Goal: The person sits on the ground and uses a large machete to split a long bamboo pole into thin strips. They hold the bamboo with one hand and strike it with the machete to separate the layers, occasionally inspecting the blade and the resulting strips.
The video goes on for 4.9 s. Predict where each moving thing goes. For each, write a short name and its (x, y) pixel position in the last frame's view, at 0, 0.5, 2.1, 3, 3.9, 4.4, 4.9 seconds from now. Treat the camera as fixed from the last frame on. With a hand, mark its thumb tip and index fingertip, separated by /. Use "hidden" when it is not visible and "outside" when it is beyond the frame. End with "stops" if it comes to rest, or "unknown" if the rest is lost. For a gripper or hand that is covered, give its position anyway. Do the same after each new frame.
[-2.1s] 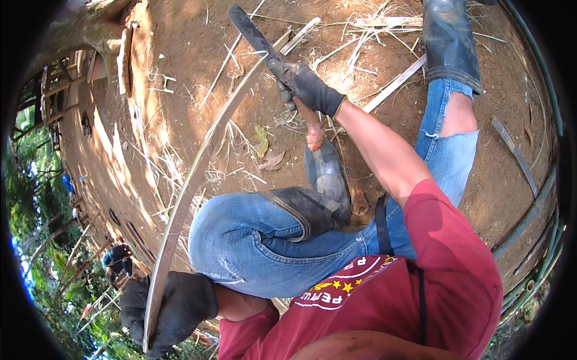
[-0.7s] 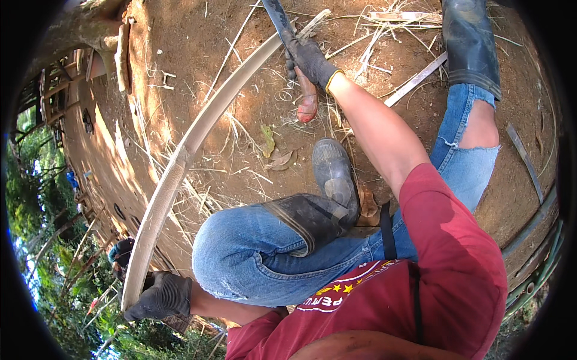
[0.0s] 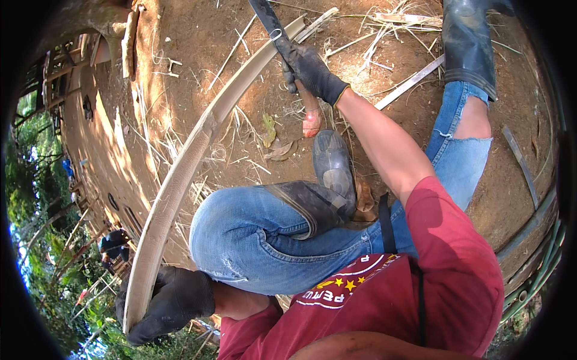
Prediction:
machete with wooden handle: (282, 44) (265, 64) (273, 46) (204, 223) (302, 37) (250, 69) (199, 121)
long split bamboo strip: (197, 144) (190, 158) (197, 185) (185, 191) (210, 152) (190, 179) (169, 213)
left hand: (127, 280)/(127, 312) (135, 279)/(124, 325) outside/(144, 324) (148, 355)/(141, 305) (145, 340)/(150, 313) (142, 349)/(133, 311) (141, 351)/(128, 304)
right hand: (279, 43)/(283, 62) (263, 69)/(274, 92) (273, 46)/(280, 67) (223, 251)/(237, 211) (301, 31)/(305, 51) (248, 72)/(262, 93) (198, 138)/(230, 151)

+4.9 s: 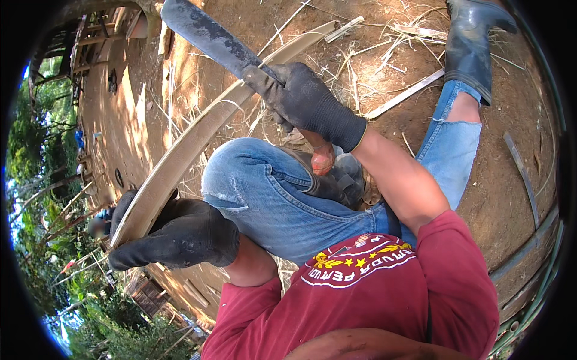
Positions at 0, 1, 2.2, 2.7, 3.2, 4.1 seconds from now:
machete with wooden handle: (248, 67) (191, 139) (285, 59) (249, 83) (300, 56) (232, 110)
long split bamboo strip: (206, 126) (189, 152) (223, 119) (225, 121) (229, 129) (212, 150)
left hand: (118, 264)/(125, 213) (137, 233)/(130, 189) (125, 246)/(136, 191) (152, 214)/(141, 199) (141, 247)/(152, 202) (149, 239)/(150, 201)
right hand: (247, 76)/(265, 101) (222, 196)/(225, 187) (280, 59)/(285, 85) (257, 91)/(270, 107) (291, 52)/(301, 81) (252, 115)/(268, 124)

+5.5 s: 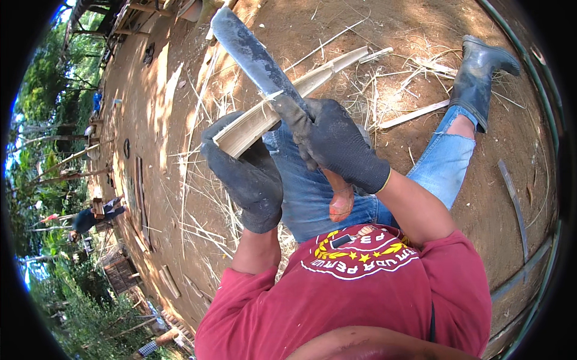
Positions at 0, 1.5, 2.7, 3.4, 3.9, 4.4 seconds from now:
machete with wooden handle: (281, 92) (326, 70) (325, 58) (202, 90) (351, 68) (338, 60)
long split bamboo strip: (293, 90) (282, 96) (289, 66) (288, 68) (291, 76) (305, 74)
left hand: (197, 150)/(228, 118) (219, 133)/(234, 102) (227, 106)/(173, 105) (217, 111)/(202, 93) (189, 118)/(199, 91) (206, 110)/(228, 80)
right hand: (281, 106)/(299, 134) (315, 86)/(293, 103) (325, 57)/(324, 82) (206, 102)/(235, 117) (351, 64)/(346, 83) (340, 60)/(335, 92)

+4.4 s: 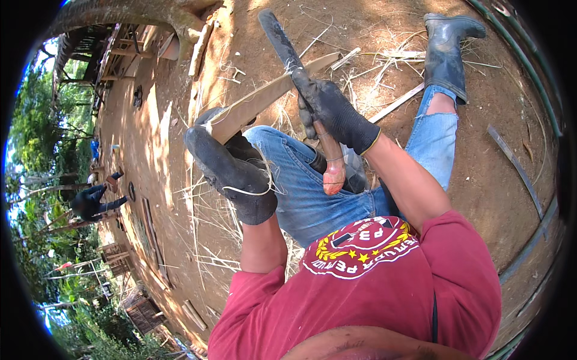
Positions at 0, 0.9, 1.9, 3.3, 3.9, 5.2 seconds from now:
machete with wooden handle: (298, 75) (259, 82) (304, 78) (237, 75) (231, 9) (308, 65)
long split bamboo strip: (266, 95) (235, 106) (261, 103) (228, 112) (216, 58) (248, 72)
left hand: (192, 142)/(206, 114) (180, 137)/(196, 112) (183, 153)/(209, 129) (188, 138)/(214, 104) (216, 70)/(222, 59) (174, 110)/(178, 115)
right hand: (299, 75)/(303, 104) (258, 114)/(260, 124) (305, 77)/(314, 102) (242, 129)/(244, 100) (230, 62)/(245, 48) (309, 59)/(303, 82)

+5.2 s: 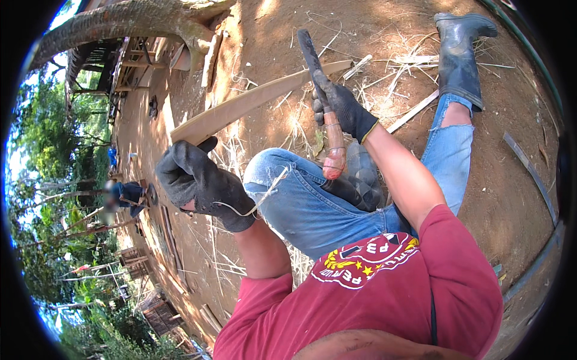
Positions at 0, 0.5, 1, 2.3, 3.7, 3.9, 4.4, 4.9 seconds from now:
machete with wooden handle: (318, 79) (231, 124) (270, 63) (361, 90) (224, 160) (236, 184) (250, 182) (345, 111)
long split bamboo strip: (252, 99) (263, 102) (234, 121) (261, 93) (249, 111) (259, 124) (260, 134) (262, 128)
left hand: (180, 145)/(185, 147) (211, 151)/(202, 150) (200, 149)/(199, 141) (161, 150)/(162, 116) (209, 169)/(207, 122) (224, 180)/(220, 140) (221, 194)/(221, 149) (201, 193)/(204, 161)
right hand: (319, 73)/(315, 97) (230, 154)/(255, 170) (245, 94)/(260, 92) (355, 88)/(353, 89) (266, 184)/(257, 129) (277, 211)/(266, 151) (292, 207)/(284, 155) (351, 124)/(354, 113)

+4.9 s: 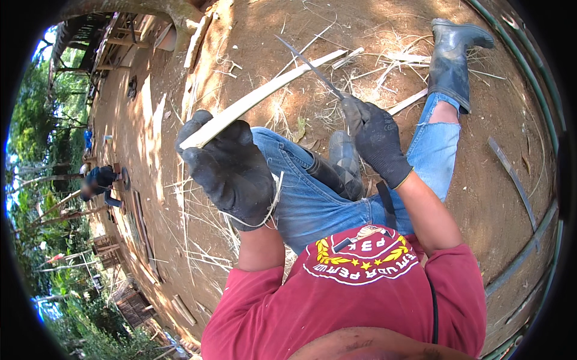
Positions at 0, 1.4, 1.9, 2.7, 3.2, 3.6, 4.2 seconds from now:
machete with wooden handle: (338, 94) (321, 101) (363, 81) (342, 79) (357, 73) (358, 74) (384, 84)
long split bamboo strip: (257, 95) (256, 92) (270, 77) (261, 77) (271, 73) (265, 75) (237, 75)
left hand: (180, 164)/(188, 127) (161, 175)/(167, 135) (151, 164)/(164, 119) (138, 159)/(150, 129) (143, 153)/(153, 128) (138, 161)/(152, 126) (121, 106)/(129, 89)
right hand: (344, 107)/(347, 97) (329, 113)/(334, 101) (367, 82)/(356, 93) (346, 87)/(348, 82) (359, 73)/(365, 80) (363, 75)/(365, 79) (374, 74)/(392, 61)

